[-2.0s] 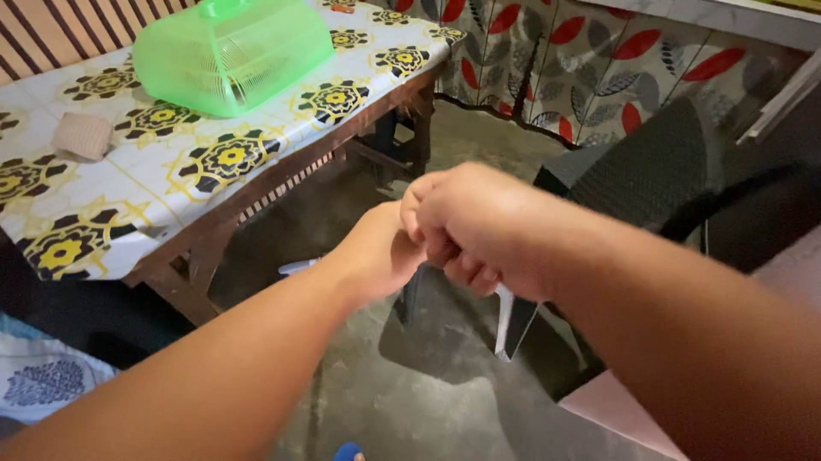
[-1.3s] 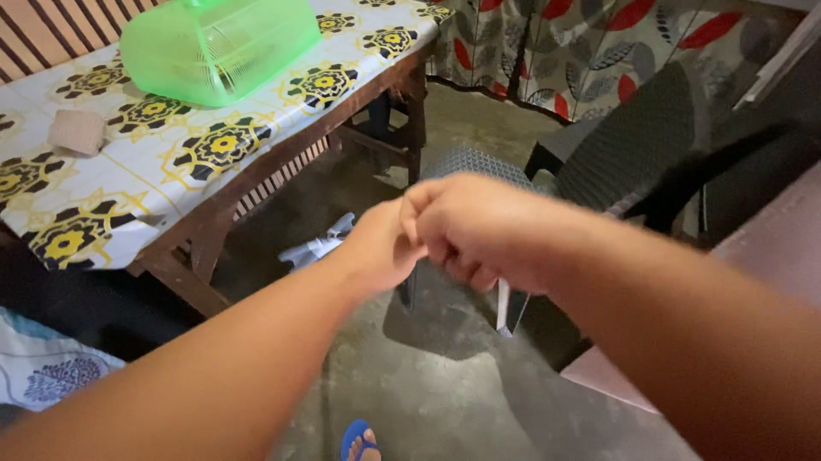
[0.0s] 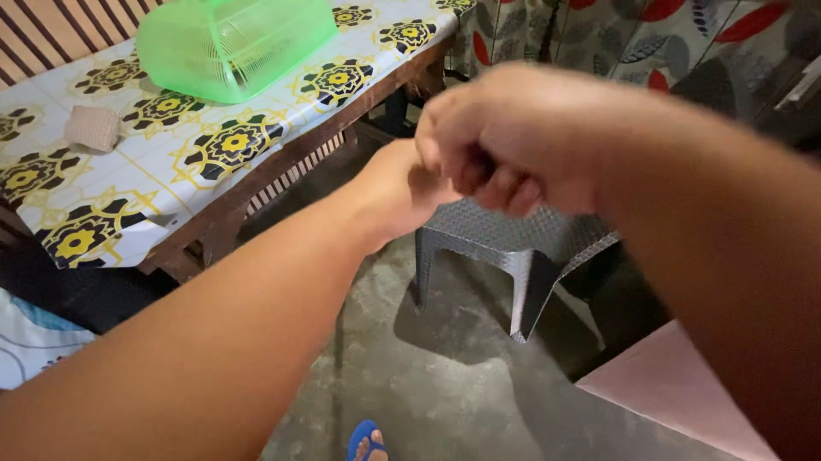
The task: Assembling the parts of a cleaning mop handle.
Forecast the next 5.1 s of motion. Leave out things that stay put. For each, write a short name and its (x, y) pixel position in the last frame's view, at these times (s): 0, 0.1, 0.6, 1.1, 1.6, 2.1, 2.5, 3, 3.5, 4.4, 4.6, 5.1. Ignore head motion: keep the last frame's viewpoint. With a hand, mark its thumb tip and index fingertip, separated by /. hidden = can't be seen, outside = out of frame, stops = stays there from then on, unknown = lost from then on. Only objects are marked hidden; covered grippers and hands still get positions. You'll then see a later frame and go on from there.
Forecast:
gray-handled mop with blue X-shaped head: (430, 175) (437, 167) (371, 243) (356, 235) (353, 305) outside (261, 413) (280, 357) outside outside outside hidden
left hand: (454, 171)/(468, 164) (469, 179)/(476, 174) (428, 233)/(448, 226) (411, 274)/(423, 253) (444, 256)/(450, 241) (386, 445)/(408, 398) (352, 380)/(381, 343) (348, 375)/(372, 376) outside outside outside outside
right hand: (447, 169)/(441, 167) (451, 152)/(448, 159) (420, 261)/(412, 258) (418, 298)/(402, 285) (435, 347)/(425, 329) outside outside outside unknown

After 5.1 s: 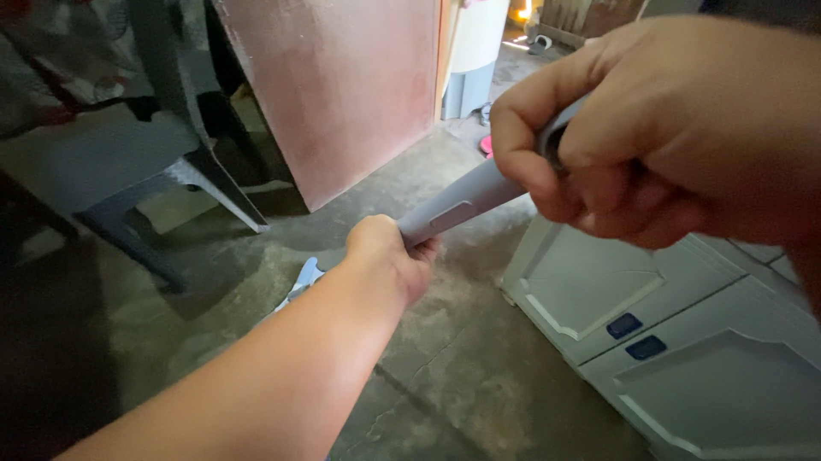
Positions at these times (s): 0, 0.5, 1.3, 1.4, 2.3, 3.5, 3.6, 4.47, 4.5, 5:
gray-handled mop with blue X-shaped head: (408, 230) (358, 270) (434, 219) (422, 214) (357, 256) (365, 242) (366, 239) (358, 236) (361, 232) (362, 204)
left hand: (389, 223)/(402, 220) (361, 255)/(367, 259) (432, 200)/(448, 208) (420, 194)/(440, 210) (420, 223)/(442, 200) (423, 220)/(439, 219) (429, 217)/(446, 215) (415, 245)/(410, 259) (423, 238)/(420, 249) (460, 211)/(475, 217)
right hand: (604, 216)/(571, 187) (436, 305)/(429, 295) (555, 248)/(553, 225) (535, 237)/(517, 209) (422, 271)/(427, 274) (415, 272)/(416, 273) (424, 272)/(426, 271) (403, 285)/(405, 276) (407, 273)/(411, 265) (415, 234)/(412, 230)

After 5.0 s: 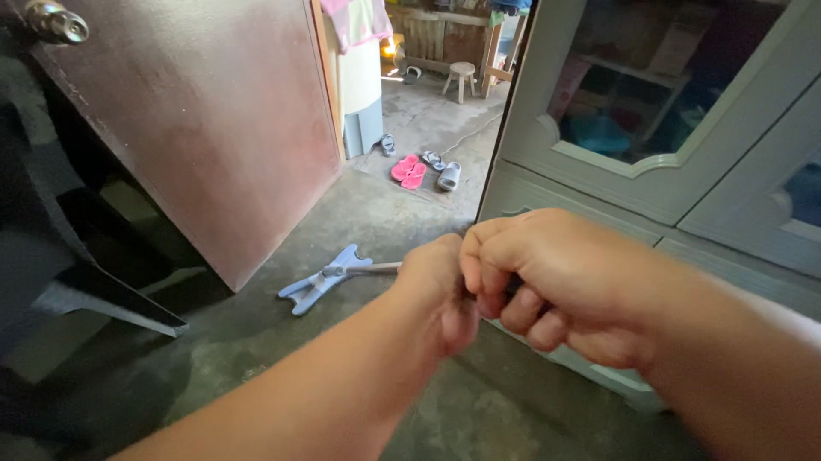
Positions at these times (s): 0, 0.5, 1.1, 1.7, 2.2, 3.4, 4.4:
gray-handled mop with blue X-shaped head: (389, 268) (343, 267) (368, 237) (385, 179) (374, 242) (412, 213) (464, 204)
left hand: (471, 241)/(489, 243) (432, 247)/(434, 255) (418, 219)/(436, 230) (372, 239)/(378, 247) (413, 228)/(433, 240) (411, 198)/(428, 213) (432, 238)/(440, 247)
right hand: (487, 286)/(482, 283) (401, 285)/(391, 286) (401, 235)/(398, 238) (404, 179)/(401, 175) (385, 248)/(388, 240) (434, 197)/(434, 192) (495, 205)/(489, 197)

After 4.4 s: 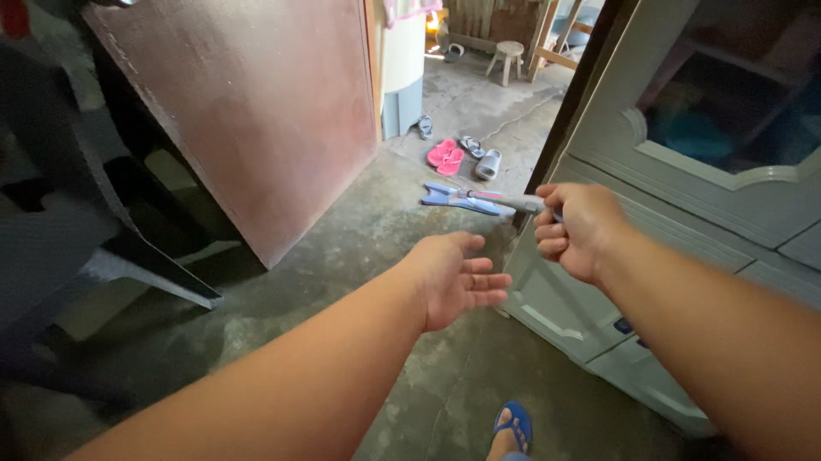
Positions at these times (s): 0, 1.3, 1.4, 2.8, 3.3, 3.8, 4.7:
gray-handled mop with blue X-shaped head: (511, 201) (749, 429) (784, 440) outside outside outside outside
left hand: (473, 237)/(479, 245) (805, 396)/(789, 398) outside/(814, 422) outside outside outside outside
right hand: (548, 205)/(540, 195) outside outside outside outside outside outside

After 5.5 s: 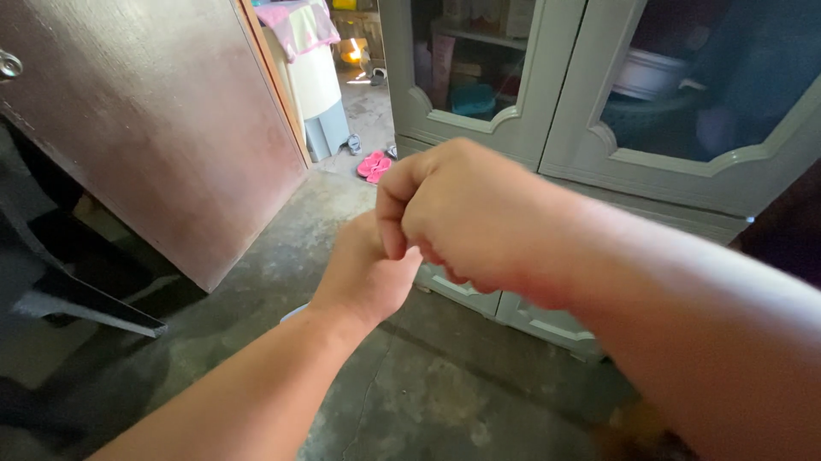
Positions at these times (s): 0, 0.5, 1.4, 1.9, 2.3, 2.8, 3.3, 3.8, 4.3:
gray-handled mop with blue X-shaped head: (366, 262) (385, 256) (375, 243) (374, 242) (322, 305) (305, 270) (401, 388) (320, 454) (480, 393)
left hand: (423, 233)/(428, 234) (430, 238)/(429, 241) (416, 228)/(424, 224) (405, 225)/(400, 240) (380, 281)/(385, 275) (365, 239)/(372, 255) (454, 346)/(456, 338) (418, 411)/(427, 393) (513, 359)/(500, 360)
right hand: (413, 240)/(402, 254) (441, 261)/(422, 270) (407, 230)/(378, 247) (399, 243)/(378, 261) (375, 299)/(359, 315) (321, 277)/(303, 295) (457, 447)/(435, 452) outside outside

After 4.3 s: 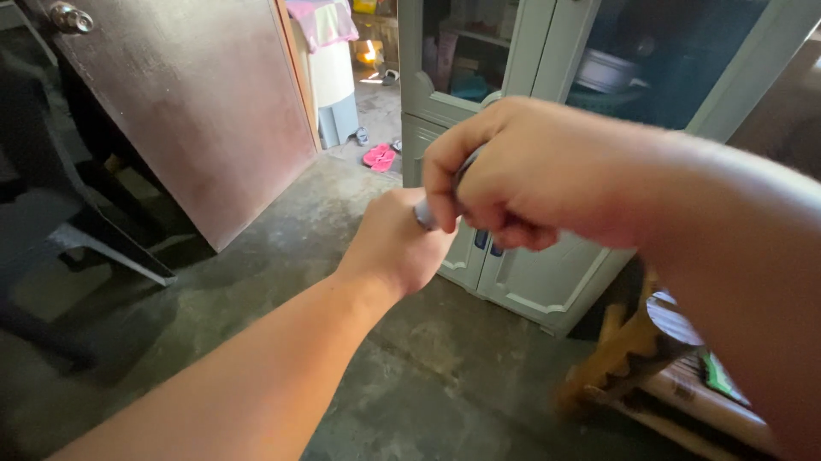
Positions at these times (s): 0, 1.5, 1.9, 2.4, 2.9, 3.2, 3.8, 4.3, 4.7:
gray-handled mop with blue X-shaped head: (421, 215) (323, 243) (291, 251) (259, 270) (281, 257) (268, 292) (298, 280) (315, 315) (333, 260)
left hand: (453, 218)/(447, 227) (400, 223)/(402, 223) (367, 240)/(370, 240) (351, 263)/(356, 262) (367, 228)/(368, 234) (356, 309)/(363, 306) (377, 261)/(380, 261) (433, 317)/(420, 327) (419, 252)/(410, 258)
right hand: (480, 226)/(452, 230) (403, 235)/(384, 239) (365, 247)/(349, 253) (326, 281)/(316, 287) (363, 238)/(346, 243) (346, 326)/(334, 332) (412, 258)/(393, 270) (441, 327)/(436, 296) (441, 240)/(426, 226)

